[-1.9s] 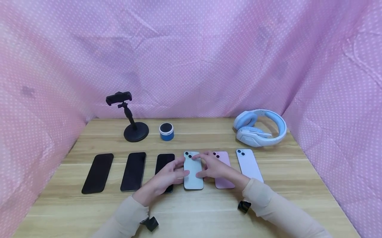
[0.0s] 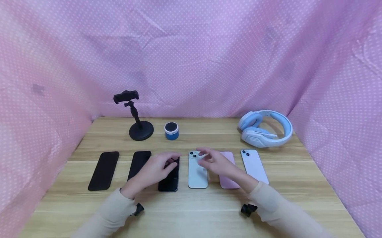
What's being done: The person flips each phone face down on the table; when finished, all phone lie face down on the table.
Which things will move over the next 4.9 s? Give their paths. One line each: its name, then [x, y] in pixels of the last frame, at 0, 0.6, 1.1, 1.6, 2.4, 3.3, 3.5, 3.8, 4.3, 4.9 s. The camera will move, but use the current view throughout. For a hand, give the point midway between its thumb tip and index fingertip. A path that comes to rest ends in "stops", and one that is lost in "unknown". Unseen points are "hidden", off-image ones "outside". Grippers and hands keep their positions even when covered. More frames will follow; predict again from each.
blue phone: [169, 173] [169, 173] [169, 173] [169, 173] [169, 172] [172, 168] [174, 167] [175, 167] [179, 166] [178, 166]
left hand: [177, 160] [165, 162] [165, 167] [165, 168] [165, 169] [168, 164] [170, 163] [172, 160] [176, 157] [176, 156]
right hand: [195, 157] [177, 156] [173, 163] [174, 162] [175, 168] [181, 158] [181, 157] [182, 156] [183, 156] [178, 158]

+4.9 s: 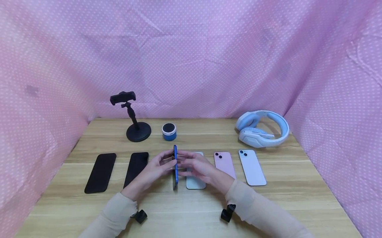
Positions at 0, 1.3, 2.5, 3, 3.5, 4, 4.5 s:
blue phone: [175, 167] [171, 167] [167, 170] stops
left hand: [173, 157] [165, 156] [154, 165] [155, 167] [152, 163] [133, 158] [131, 162]
right hand: [176, 159] [172, 158] [163, 166] [166, 166] [164, 160] [153, 158] [144, 161]

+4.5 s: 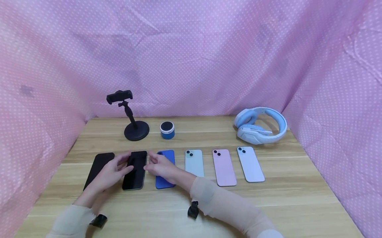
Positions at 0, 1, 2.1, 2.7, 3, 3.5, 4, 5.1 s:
right hand: [142, 160] [138, 168] [139, 161] [141, 155] [141, 156] [136, 159] [135, 159] [131, 164]

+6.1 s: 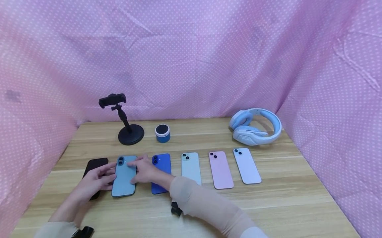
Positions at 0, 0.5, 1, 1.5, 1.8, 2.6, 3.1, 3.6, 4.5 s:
left hand: [113, 171] [114, 174] [113, 175] [92, 166] [80, 168] [78, 171] [79, 172] stops
right hand: [124, 175] [126, 175] [126, 174] [118, 169] [106, 171] [94, 178] [92, 182] [94, 179] [95, 176]

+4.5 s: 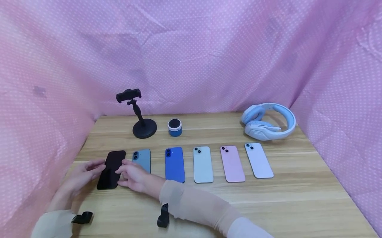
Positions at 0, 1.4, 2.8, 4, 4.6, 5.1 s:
black phone: [112, 170] [110, 170] [103, 170] [102, 175] [103, 175] hidden
left hand: [101, 165] [106, 164] [93, 164] [91, 171] [92, 174] unknown
right hand: [114, 167] [112, 160] [102, 172] [102, 176] [103, 176] unknown

